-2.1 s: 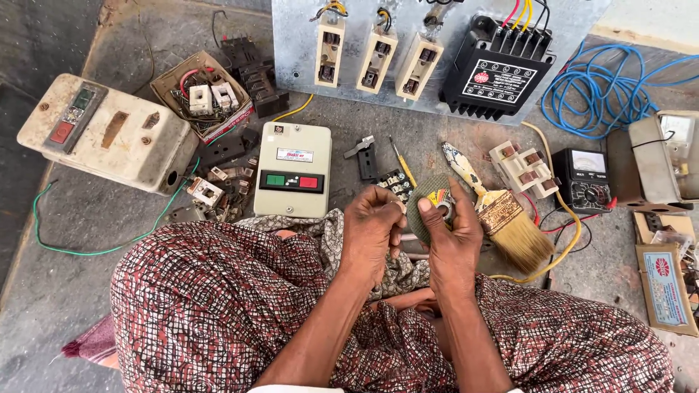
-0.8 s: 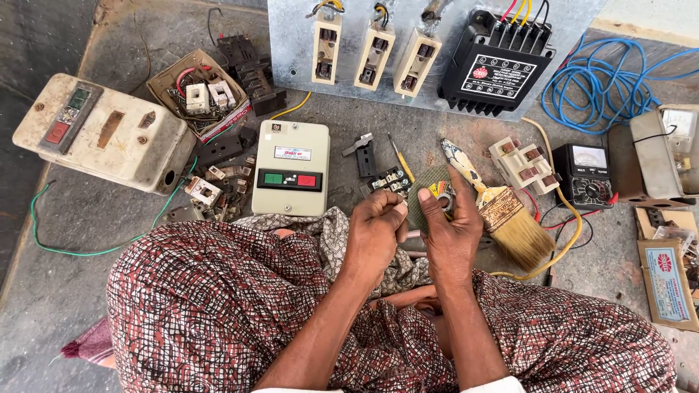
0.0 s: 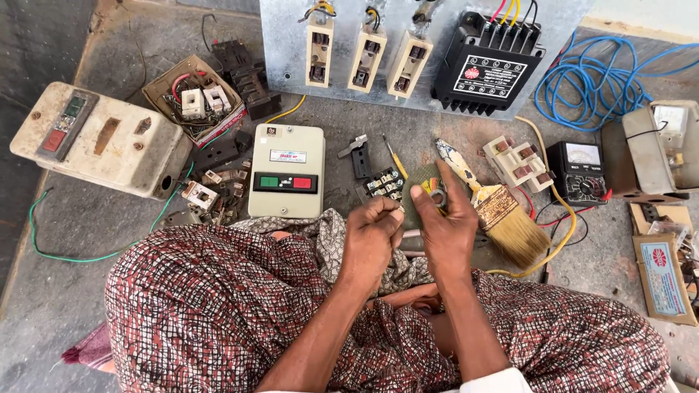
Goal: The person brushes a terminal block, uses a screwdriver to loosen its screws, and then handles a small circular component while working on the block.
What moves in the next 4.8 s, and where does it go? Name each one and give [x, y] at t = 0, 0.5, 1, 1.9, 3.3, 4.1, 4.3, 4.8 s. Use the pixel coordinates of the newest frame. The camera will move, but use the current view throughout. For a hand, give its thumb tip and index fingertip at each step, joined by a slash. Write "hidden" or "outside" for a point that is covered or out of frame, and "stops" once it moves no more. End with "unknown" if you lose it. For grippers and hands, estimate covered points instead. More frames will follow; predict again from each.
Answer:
round green abrasive disc: [430, 195] [428, 202] [445, 194] [434, 214] [431, 220] [437, 200] [458, 197] [443, 218]
left hand: [399, 215]/[407, 219] [392, 217]/[399, 219] [397, 213]/[406, 215] [396, 210]/[401, 207] [393, 215]/[398, 215] [399, 216]/[403, 216] [398, 214]/[405, 213] [390, 202]/[403, 204]
right hand: [417, 196]/[439, 167] [411, 203]/[437, 171] [430, 186]/[459, 161] [422, 210]/[439, 185] [415, 216]/[437, 189] [423, 194]/[447, 168] [443, 192]/[463, 166] [431, 214]/[450, 189]

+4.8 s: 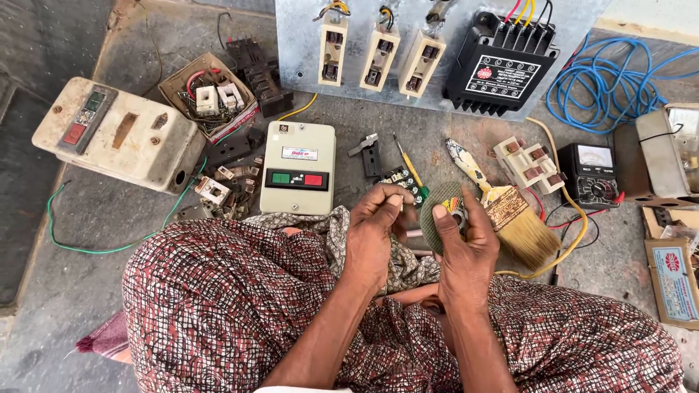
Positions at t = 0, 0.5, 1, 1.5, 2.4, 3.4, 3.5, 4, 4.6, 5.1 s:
round green abrasive disc: [451, 216] [444, 212] [447, 212] [445, 211] [443, 212] [435, 223] [438, 214] [430, 222] [441, 215] [433, 209]
small metal contact piece: [401, 196] [409, 205] [409, 206] [410, 211] [408, 208] [401, 218] [403, 222] [396, 218] [405, 212] [401, 202]
left hand: [398, 200]/[412, 201] [400, 202]/[407, 199] [402, 205]/[408, 198] [408, 209]/[413, 207] [406, 211]/[409, 214] [397, 207]/[402, 221] [399, 210]/[402, 227] [394, 208]/[401, 220] [402, 203]/[408, 208] [402, 204]/[404, 208]
right hand: [440, 212]/[458, 188] [431, 211]/[454, 186] [434, 210]/[457, 184] [431, 212]/[454, 181] [426, 215]/[448, 182] [415, 223]/[436, 188] [420, 216]/[440, 185] [416, 214]/[435, 185] [435, 206]/[446, 191] [428, 201]/[435, 187]

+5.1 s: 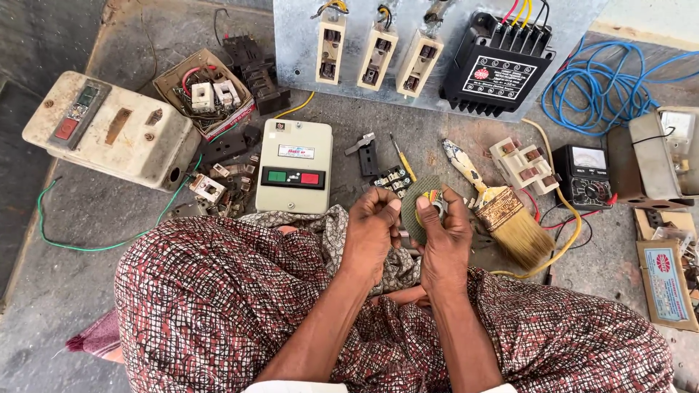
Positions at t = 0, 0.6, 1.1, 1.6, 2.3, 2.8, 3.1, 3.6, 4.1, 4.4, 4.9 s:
round green abrasive disc: [430, 207] [452, 194] [435, 200] [432, 208] [429, 210] [427, 218] [429, 204] [438, 209] [439, 202] [440, 206] [443, 224]
small metal contact piece: [399, 201] [399, 203] [400, 200] [398, 203] [395, 199] [394, 203] [394, 203] [403, 214] [405, 217] [405, 220] [403, 211]
left hand: [399, 202]/[401, 206] [393, 201]/[403, 208] [394, 200]/[405, 204] [393, 202]/[401, 206] [391, 206]/[398, 207] [391, 206]/[397, 206] [391, 210]/[400, 213] [399, 214]/[408, 221] [400, 221]/[410, 230] [399, 223]/[407, 232] [394, 214]/[406, 218]
right hand: [426, 200]/[433, 186] [440, 189]/[458, 168] [423, 196]/[446, 167] [418, 200]/[437, 172] [416, 205]/[435, 181] [414, 208]/[433, 183] [419, 200]/[438, 174] [425, 203]/[442, 175] [428, 198]/[446, 171] [429, 207]/[445, 180] [434, 215]/[453, 193]

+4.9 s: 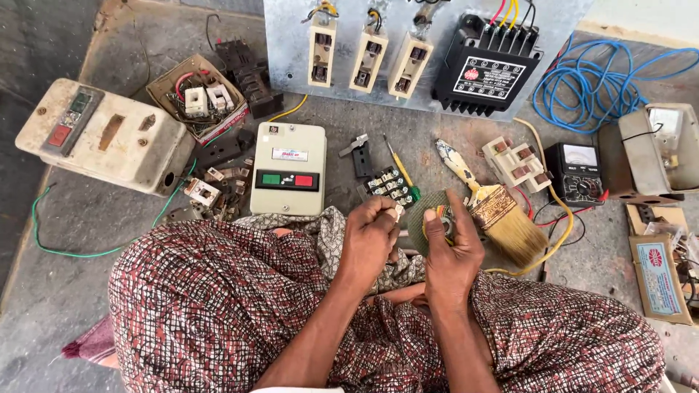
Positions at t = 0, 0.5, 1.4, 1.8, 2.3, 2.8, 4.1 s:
round green abrasive disc: [439, 223] [430, 218] [439, 200] [445, 219] [437, 202] [429, 225] [428, 226]
small metal contact piece: [399, 210] [397, 210] [406, 224] [395, 212] [401, 219] [393, 216] hidden
left hand: [390, 213]/[402, 217] [392, 215]/[401, 220] [395, 226]/[405, 231] [391, 209]/[397, 219] [396, 214]/[401, 220] [391, 217]/[399, 213] [386, 214]/[384, 162]
right hand: [430, 214]/[449, 192] [422, 207]/[444, 183] [428, 197]/[448, 173] [438, 212]/[455, 188] [428, 197]/[447, 174] [436, 221]/[441, 201] [411, 202]/[412, 194]

